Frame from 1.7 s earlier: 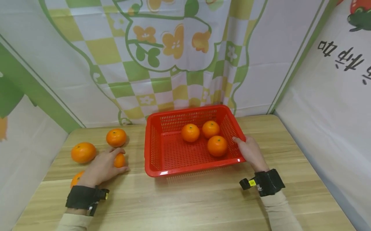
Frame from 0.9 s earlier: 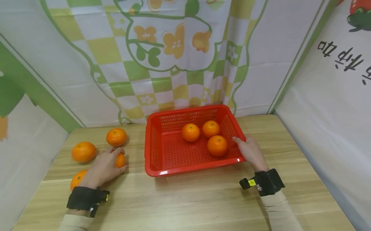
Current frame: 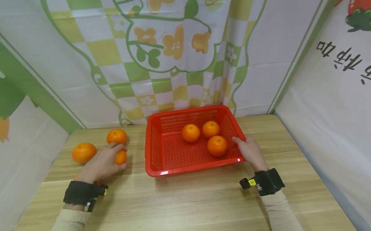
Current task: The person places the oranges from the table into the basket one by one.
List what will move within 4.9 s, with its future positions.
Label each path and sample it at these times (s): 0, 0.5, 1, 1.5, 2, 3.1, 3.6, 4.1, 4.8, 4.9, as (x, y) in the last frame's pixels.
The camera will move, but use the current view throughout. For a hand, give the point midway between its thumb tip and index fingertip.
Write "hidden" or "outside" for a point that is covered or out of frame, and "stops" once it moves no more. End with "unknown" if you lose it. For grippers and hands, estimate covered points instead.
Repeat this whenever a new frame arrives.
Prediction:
orange: (117, 158) (120, 156) (122, 154) (126, 151) (129, 147) (136, 140) (140, 138) (145, 137) (153, 136) (154, 137)
left hand: (123, 156) (125, 155) (128, 153) (132, 151) (134, 147) (143, 140) (146, 139) (152, 138) (160, 138) (161, 139)

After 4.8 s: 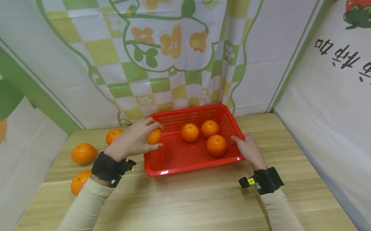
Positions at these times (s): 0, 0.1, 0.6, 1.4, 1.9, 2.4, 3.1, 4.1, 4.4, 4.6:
orange: (152, 136) (153, 137) (161, 139) (170, 144) (172, 142) (178, 140) (185, 141) (191, 145) (192, 148) (194, 149)
left hand: (159, 138) (159, 139) (166, 141) (173, 146) (174, 144) (181, 142) (188, 145) (193, 150) (194, 153) (196, 154)

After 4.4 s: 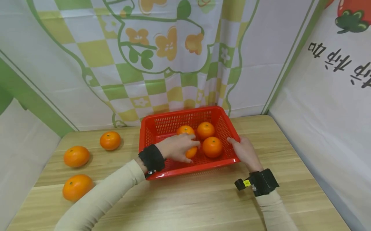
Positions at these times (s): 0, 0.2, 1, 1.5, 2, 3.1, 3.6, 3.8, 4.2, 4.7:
left hand: (190, 155) (192, 156) (193, 157) (194, 157) (194, 158) (194, 157) (192, 155) (192, 154) (190, 152) (185, 147)

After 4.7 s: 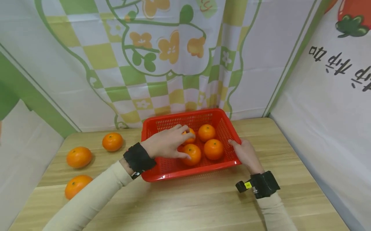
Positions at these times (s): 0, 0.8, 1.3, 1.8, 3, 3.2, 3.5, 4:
left hand: (186, 149) (179, 143) (172, 138) (164, 136) (143, 131) (140, 130) (135, 130) (130, 131)

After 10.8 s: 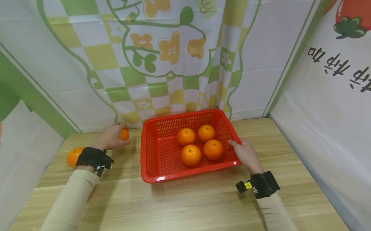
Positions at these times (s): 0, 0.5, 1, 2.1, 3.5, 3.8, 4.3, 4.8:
orange: (120, 135) (122, 135) (124, 135) (128, 135) (144, 137) (146, 139) (153, 142) (158, 143)
left hand: (126, 135) (128, 135) (129, 135) (134, 135) (149, 139) (151, 141) (157, 145) (161, 146)

